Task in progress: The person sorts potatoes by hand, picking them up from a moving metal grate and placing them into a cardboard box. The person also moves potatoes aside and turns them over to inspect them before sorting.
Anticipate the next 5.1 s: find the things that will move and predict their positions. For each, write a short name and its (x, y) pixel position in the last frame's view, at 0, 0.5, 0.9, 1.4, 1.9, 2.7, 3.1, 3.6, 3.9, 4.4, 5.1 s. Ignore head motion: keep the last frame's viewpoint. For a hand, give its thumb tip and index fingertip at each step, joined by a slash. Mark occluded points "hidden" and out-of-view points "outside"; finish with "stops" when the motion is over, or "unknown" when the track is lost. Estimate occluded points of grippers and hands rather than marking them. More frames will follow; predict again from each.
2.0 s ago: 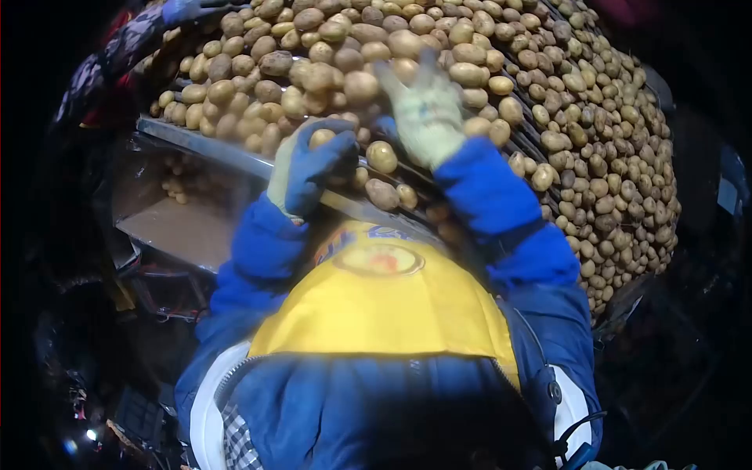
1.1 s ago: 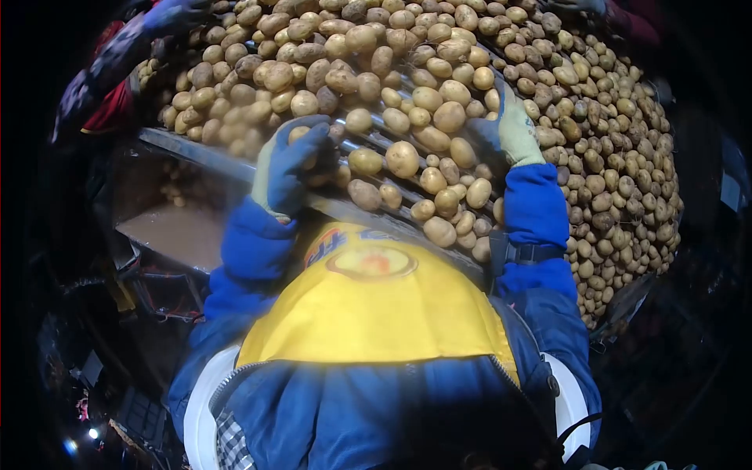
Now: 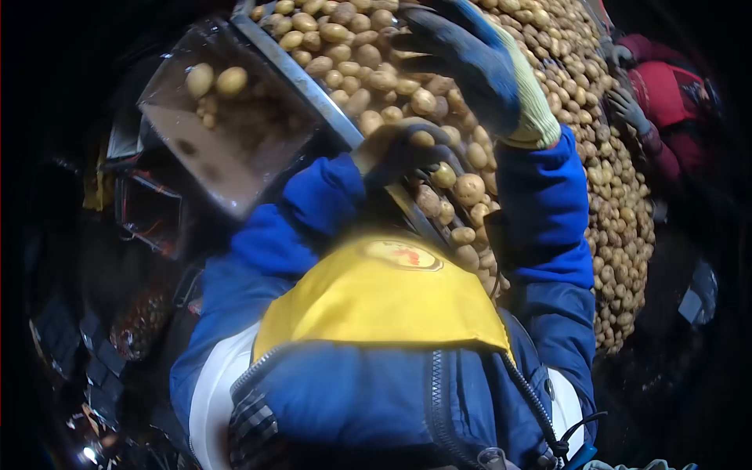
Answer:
oval yellow potato: (421, 140) (408, 147) (409, 145) (404, 141) (406, 142) (413, 153) (416, 149) (411, 148) (411, 148) (407, 143) (412, 151)
pair of tan potatoes: hidden hidden hidden (551, 227) (548, 226) (250, 90) hidden hidden hidden hidden hidden
pair of oval potatoes: hidden hidden hidden hidden hidden hidden (519, 255) (534, 253) (533, 267) (514, 231) (249, 74)
left hand: (442, 155)/(446, 142) (426, 119)/(435, 140) (421, 107)/(437, 136) (416, 107)/(434, 116) (421, 118)/(436, 118) (426, 137)/(444, 135) (431, 117)/(448, 132) (423, 118)/(442, 129) (425, 117)/(442, 129) (419, 114)/(438, 122) (437, 144)/(443, 148)
right hand: (436, 26)/outside (502, 200)/(517, 183) (461, 199)/(461, 167) (554, 227)/(556, 210) (539, 229)/(550, 223) (477, 56)/(460, 32) (520, 258)/(536, 244) (540, 251)/(537, 235) (550, 256)/(544, 242) (506, 235)/(522, 223) (386, 74)/(385, 30)

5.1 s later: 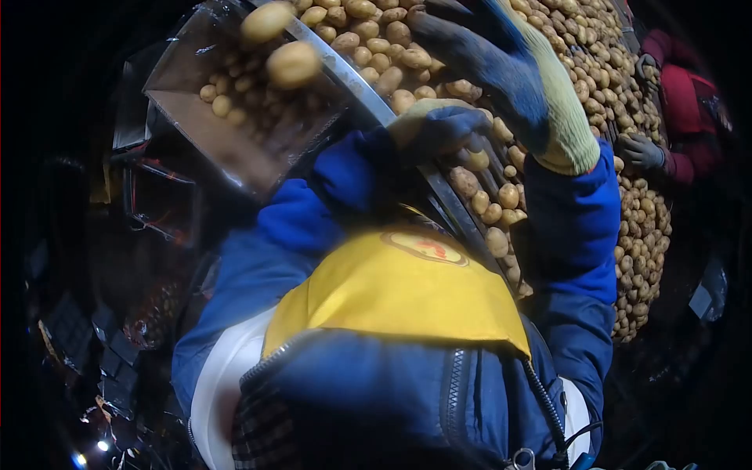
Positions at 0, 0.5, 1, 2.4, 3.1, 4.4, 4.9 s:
oval yellow potato: (450, 134) (454, 140) (450, 137) hidden hidden (318, 75) hidden
round yellow potato: hidden hidden hidden (552, 150) (540, 162) (336, 29) hidden
left hand: (475, 128)/(479, 131) (475, 123)/(487, 126) (469, 116)/(481, 121) (531, 158)/(535, 152) (545, 164)/(545, 152) (320, 35)/(324, 18) (489, 89)/(490, 62)
right hand: (447, 54)/(436, 8) (520, 264)/(536, 251) (517, 188)/(530, 178) (567, 158)/(572, 131) (556, 163)/(564, 137) (460, 78)/(469, 42) (544, 170)/(556, 151)

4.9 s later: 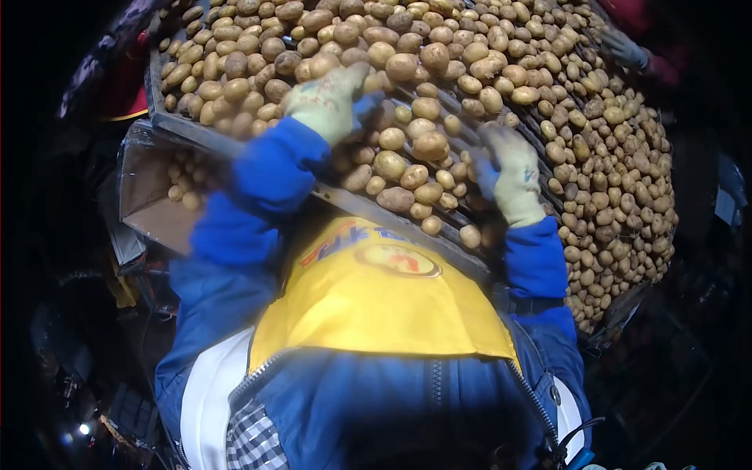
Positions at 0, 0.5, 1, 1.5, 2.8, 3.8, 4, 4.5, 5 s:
long yellow potato: hidden hidden (290, 136) (315, 167) (340, 160) (357, 179) (353, 185) (331, 163) (338, 176)
small greenish potato: (403, 114) (403, 114) (402, 114) (401, 114) (317, 160) (343, 164) (338, 168) (308, 165) (316, 180)
round tan potato: hidden hidden hidden hidden hidden (382, 154) (361, 150) (312, 141) (315, 159)
left hand: (376, 100)/(368, 70) (342, 59)/(329, 25) (293, 108)/(279, 82) (300, 133)/(320, 118) (306, 126)/(345, 113) (340, 129)/(383, 126) (331, 135)/(369, 124) (272, 130)/(315, 108) (291, 164)/(309, 126)
right hand: (479, 149)/(482, 124) (458, 80)/(456, 47) (419, 148)/(415, 118) (426, 122)/(417, 105) (473, 153)/(473, 128) (396, 143)/(395, 124) (374, 133)/(367, 108) (393, 166)/(374, 157) (387, 158)/(369, 146)

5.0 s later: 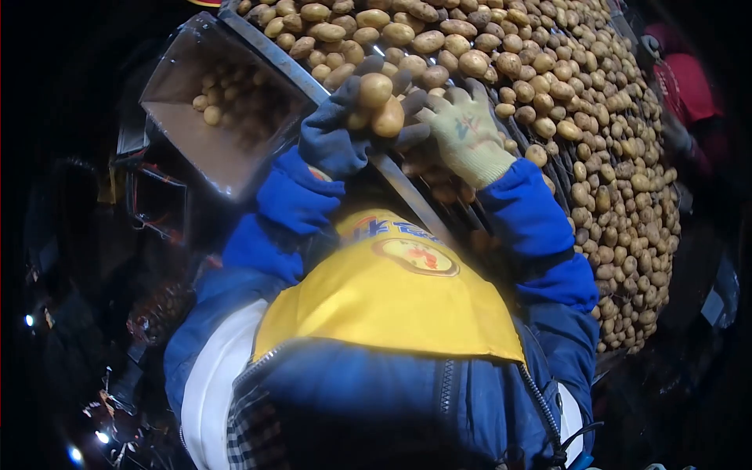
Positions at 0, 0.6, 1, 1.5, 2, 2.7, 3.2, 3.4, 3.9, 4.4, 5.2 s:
long yellow potato: (388, 116) (346, 114) (360, 122) (360, 133) (360, 143) (125, 180) hidden hidden hidden hidden hidden
small greenish potato: (358, 119) (318, 123) (338, 124) hidden hidden (132, 194) (113, 185) (130, 178) hidden hidden hidden
round tan potato: (374, 90) (325, 91) (358, 95) (380, 118) (336, 110) (112, 185) hidden hidden hidden hidden hidden
plump golden potato: hidden (475, 119) (449, 114) (412, 109) (369, 106) (320, 100) (293, 98) (273, 104) (236, 161) (345, 162) (337, 164)
left hand: (349, 82)/(381, 61) (289, 94)/(324, 60) (333, 97)/(358, 68) (379, 133)/(393, 95) (330, 141)/(344, 81) (118, 207)/(112, 181) (104, 185)/(103, 179) (119, 176)/(124, 158) (232, 134)/(278, 144) (191, 224)/(232, 212) (334, 147)/(355, 117)
right hand: (432, 130)/(419, 112) (504, 129)/(466, 98) (378, 114)/(381, 71) (385, 134)/(383, 85) (359, 130)/(349, 70) (276, 93)/(278, 62) (267, 83)/(276, 57) (251, 75)/(258, 61) (230, 142)/(226, 92) (332, 178)/(330, 131) (367, 173)/(387, 116)

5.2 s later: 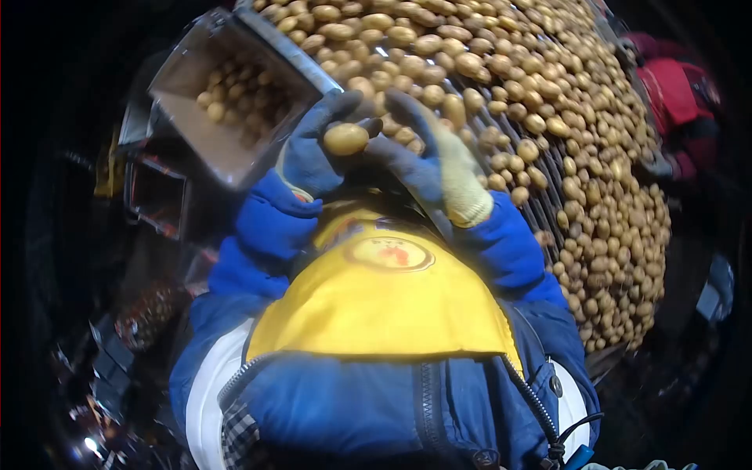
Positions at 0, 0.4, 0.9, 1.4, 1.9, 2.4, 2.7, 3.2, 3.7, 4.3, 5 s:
plump golden potato: (345, 139) (380, 119) (378, 122) (416, 141) (419, 149) (412, 134) stops
small oblong potato: hidden hidden hidden (501, 122) (430, 123) (420, 106) (415, 102) stops
left hand: (344, 121)/(364, 98) (383, 94)/(402, 93) (376, 88)/(402, 100) (428, 96)/(448, 122) (429, 98)/(453, 129) (417, 79)/(448, 105) (406, 73)/(437, 97) (403, 73)/(439, 97) (400, 73)/(437, 96) (399, 73)/(442, 93) (408, 79)/(437, 91)
right hand: (374, 146)/(393, 99) (491, 207)/(517, 193) (480, 141)/(487, 133) (492, 120)/(504, 95) (476, 146)/(502, 111) (491, 114)/(522, 98) (447, 50)/(478, 31) (497, 93)/(511, 86) (545, 90)/(556, 78) (531, 90)/(541, 73) (537, 92)/(510, 74)

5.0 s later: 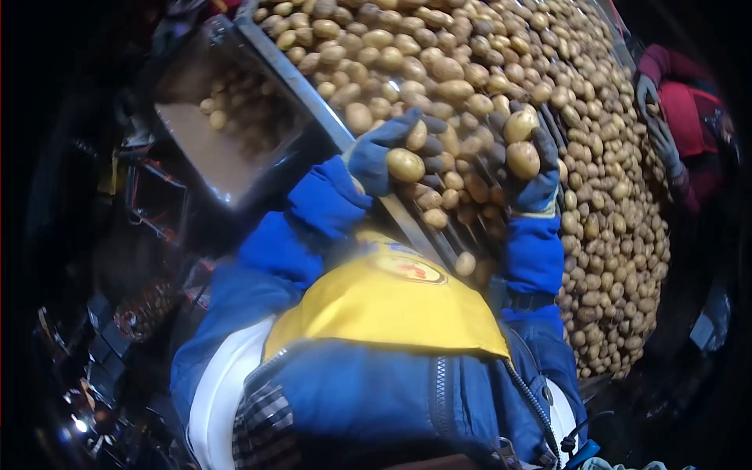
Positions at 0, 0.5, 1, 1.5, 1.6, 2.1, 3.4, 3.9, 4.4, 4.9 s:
plump golden potato: (404, 164) (207, 260) (226, 219) (189, 219) (171, 226) hidden hidden hidden hidden hidden
small oblong potato: (416, 134) (197, 238) hidden hidden hidden hidden hidden hidden hidden hidden
pair of golden potatoes: (521, 143) (364, 122) (196, 147) (177, 197) (159, 212) hidden hidden hidden hidden hidden
left hand: (406, 113)/(437, 124) (182, 232)/(206, 220) (201, 205)/(200, 179) (152, 211)/(164, 179) (140, 232)/(147, 198) (95, 203)/(103, 183) (447, 175)/(449, 162) (425, 108)/(457, 110) (235, 99)/(235, 95) (444, 178)/(459, 157)
right hand: (542, 131)/(516, 108) (370, 88)/(332, 88) (189, 155)/(183, 124) (205, 148)/(187, 120) (231, 134)/(216, 109) (274, 116)/(273, 85) (462, 216)/(484, 191) (447, 177)/(492, 144) (534, 307)/(552, 310) (549, 283)/(562, 281)

